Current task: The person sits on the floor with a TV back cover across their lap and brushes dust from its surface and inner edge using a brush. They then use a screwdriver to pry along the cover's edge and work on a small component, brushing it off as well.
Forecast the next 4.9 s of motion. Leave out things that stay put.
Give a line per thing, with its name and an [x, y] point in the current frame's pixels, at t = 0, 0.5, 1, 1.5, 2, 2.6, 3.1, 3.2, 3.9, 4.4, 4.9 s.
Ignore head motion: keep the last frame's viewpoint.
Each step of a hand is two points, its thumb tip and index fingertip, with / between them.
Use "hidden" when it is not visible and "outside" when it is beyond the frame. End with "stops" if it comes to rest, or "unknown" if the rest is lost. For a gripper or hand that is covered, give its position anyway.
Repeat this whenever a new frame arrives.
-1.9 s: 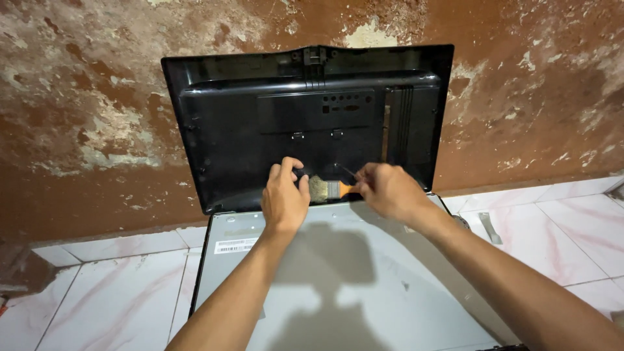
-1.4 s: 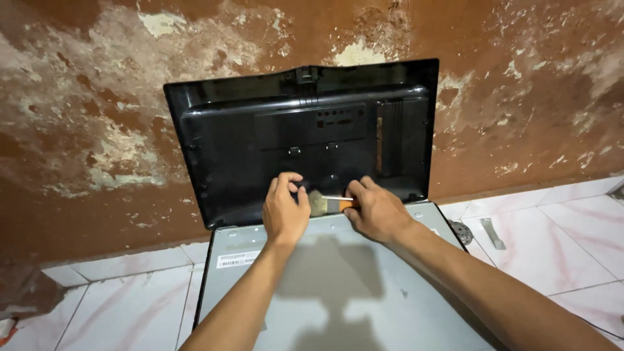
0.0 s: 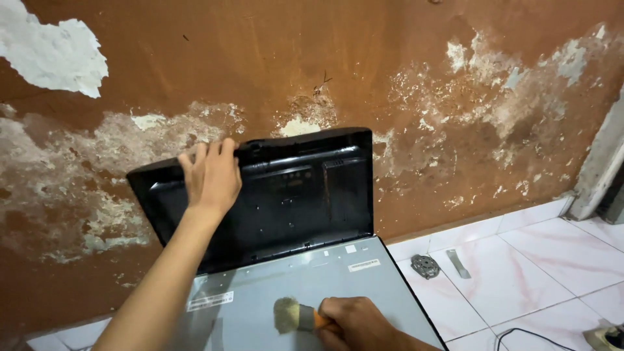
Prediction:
black TV back cover: [268, 200] [273, 266] [290, 306] [285, 305] [283, 306] [271, 213] [266, 204] stops
orange-handled brush: [318, 319] hidden hidden hidden hidden hidden hidden hidden [332, 325] [308, 277] [313, 283]
red-handled screwdriver: hidden hidden hidden hidden hidden hidden hidden hidden [352, 323] [317, 281] [330, 256]
left hand: [234, 159]/[230, 149] [241, 289]/[238, 250] outside outside outside/[266, 347] [239, 180]/[240, 165] [245, 179]/[233, 147] [244, 180]/[234, 147] [273, 247]/[272, 225] [270, 244]/[270, 235] [271, 244]/[264, 237]

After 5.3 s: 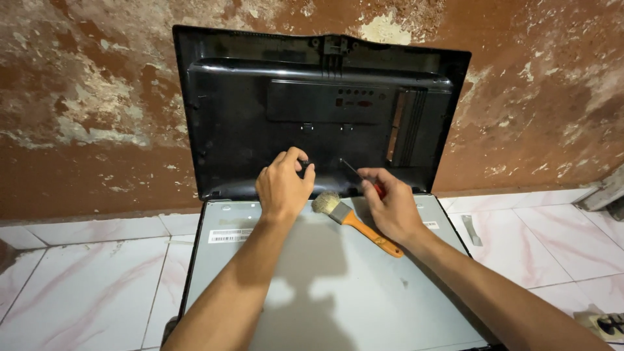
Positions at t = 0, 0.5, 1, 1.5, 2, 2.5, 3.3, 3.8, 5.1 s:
red-handled screwdriver: [371, 183] [355, 172] [354, 172] [349, 170] [353, 169] [364, 169] [354, 182] hidden [359, 191]
right hand: [364, 187]/[356, 176] [357, 182]/[355, 176] [358, 187]/[356, 179] [355, 191]/[356, 178] [362, 187]/[358, 176] [373, 177]/[362, 170] [362, 200]/[361, 194] [358, 198]/[353, 186] [353, 198]/[347, 185]

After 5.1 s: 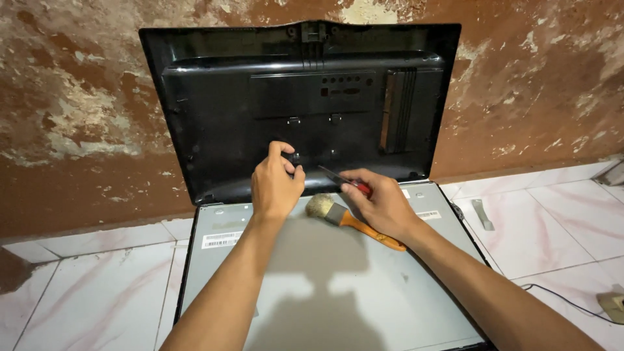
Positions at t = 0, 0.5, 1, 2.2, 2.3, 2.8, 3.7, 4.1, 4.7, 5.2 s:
red-handled screwdriver: [351, 182] [334, 173] [339, 192] [374, 234] [375, 236] [352, 190] [342, 176] [340, 178] [357, 142] [343, 147]
left hand: [296, 172]/[289, 155] [297, 170]/[290, 157] [296, 169]/[289, 157] [298, 174]/[288, 162] [297, 175]/[289, 161] [292, 174]/[293, 161] [295, 169]/[287, 152] [290, 169]/[275, 132] stops
right hand: [345, 191]/[339, 177] [328, 179]/[322, 167] [333, 202]/[331, 197] [372, 225]/[370, 219] [372, 226]/[371, 220] [361, 201]/[359, 195] [345, 187]/[346, 182] [340, 184]/[334, 174] [353, 148]/[349, 142] [336, 133]/[327, 130]

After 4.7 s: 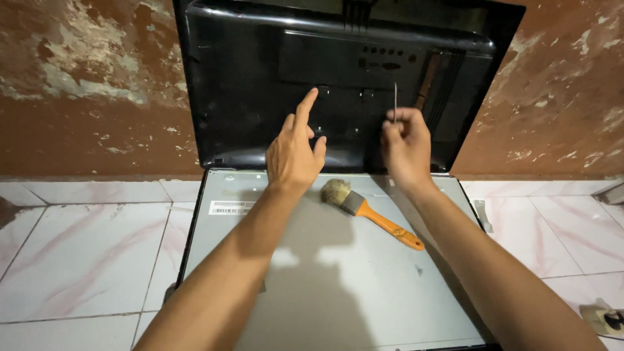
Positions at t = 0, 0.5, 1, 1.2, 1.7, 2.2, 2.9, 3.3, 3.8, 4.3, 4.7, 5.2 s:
red-handled screwdriver: [395, 117] [380, 120] [389, 111] [389, 120] [387, 103] hidden hidden [390, 102] hidden hidden hidden hidden
right hand: [390, 122]/[386, 115] [375, 103]/[365, 99] [384, 108]/[372, 104] [391, 127]/[382, 118] [398, 120]/[381, 98] [408, 104]/[387, 99] [411, 97]/[389, 97] [407, 116]/[390, 98] [386, 107]/[375, 98] [381, 102]/[378, 97] [380, 103]/[385, 102] [383, 109]/[374, 99]

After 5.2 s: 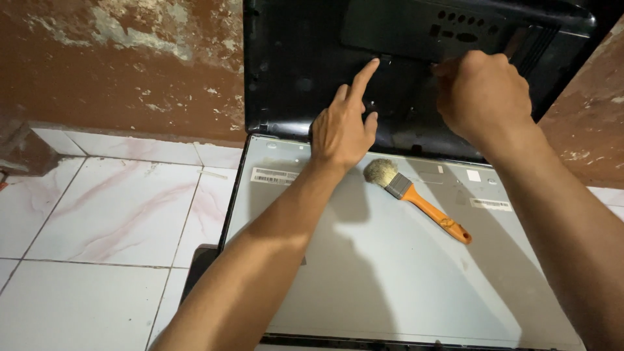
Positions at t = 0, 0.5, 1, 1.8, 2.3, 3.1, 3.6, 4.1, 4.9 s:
right hand: [455, 85]/[445, 72] [449, 76]/[455, 75] [448, 67]/[443, 67] [479, 97]/[459, 79] [484, 91]/[464, 80] [477, 92]/[459, 82] [471, 70]/[457, 72] [471, 73]/[455, 72] [469, 93]/[456, 82]

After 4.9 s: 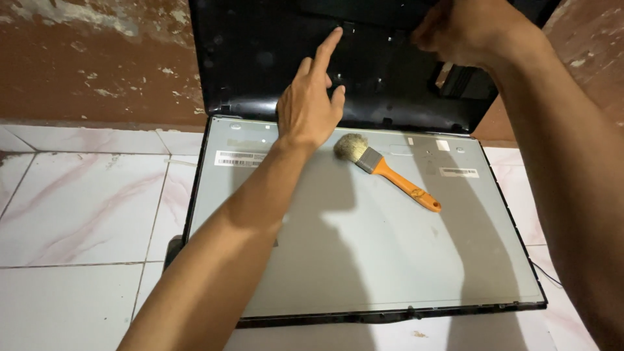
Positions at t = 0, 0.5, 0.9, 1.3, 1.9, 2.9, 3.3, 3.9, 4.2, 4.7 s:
black TV back cover: [363, 28] [367, 18] [365, 26] [364, 25] [367, 20] [378, 2] stops
red-handled screwdriver: hidden [429, 52] [404, 41] [424, 65] [449, 97] [432, 106] [422, 103] [411, 121] [406, 116] [422, 157]
small metal clip: [396, 38] [396, 38] [396, 38] hidden hidden [399, 105] [398, 103] [391, 115] [388, 115] [384, 105]
left hand: [335, 92]/[335, 30] [337, 93]/[336, 29] [335, 94]/[333, 30] [333, 92]/[333, 29] [336, 94]/[335, 28] [391, 114]/[404, 86] [384, 117]/[398, 98] [386, 124]/[393, 103] [380, 129]/[390, 111] [375, 117]/[385, 102]
right hand: [438, 55]/[425, 44] [441, 77]/[430, 63] [426, 70]/[408, 49] [419, 40]/[410, 35] [461, 108]/[454, 108] [412, 91]/[400, 112] [407, 105]/[400, 113] [393, 132]/[392, 126] [390, 123]/[388, 125] [413, 169]/[417, 154]

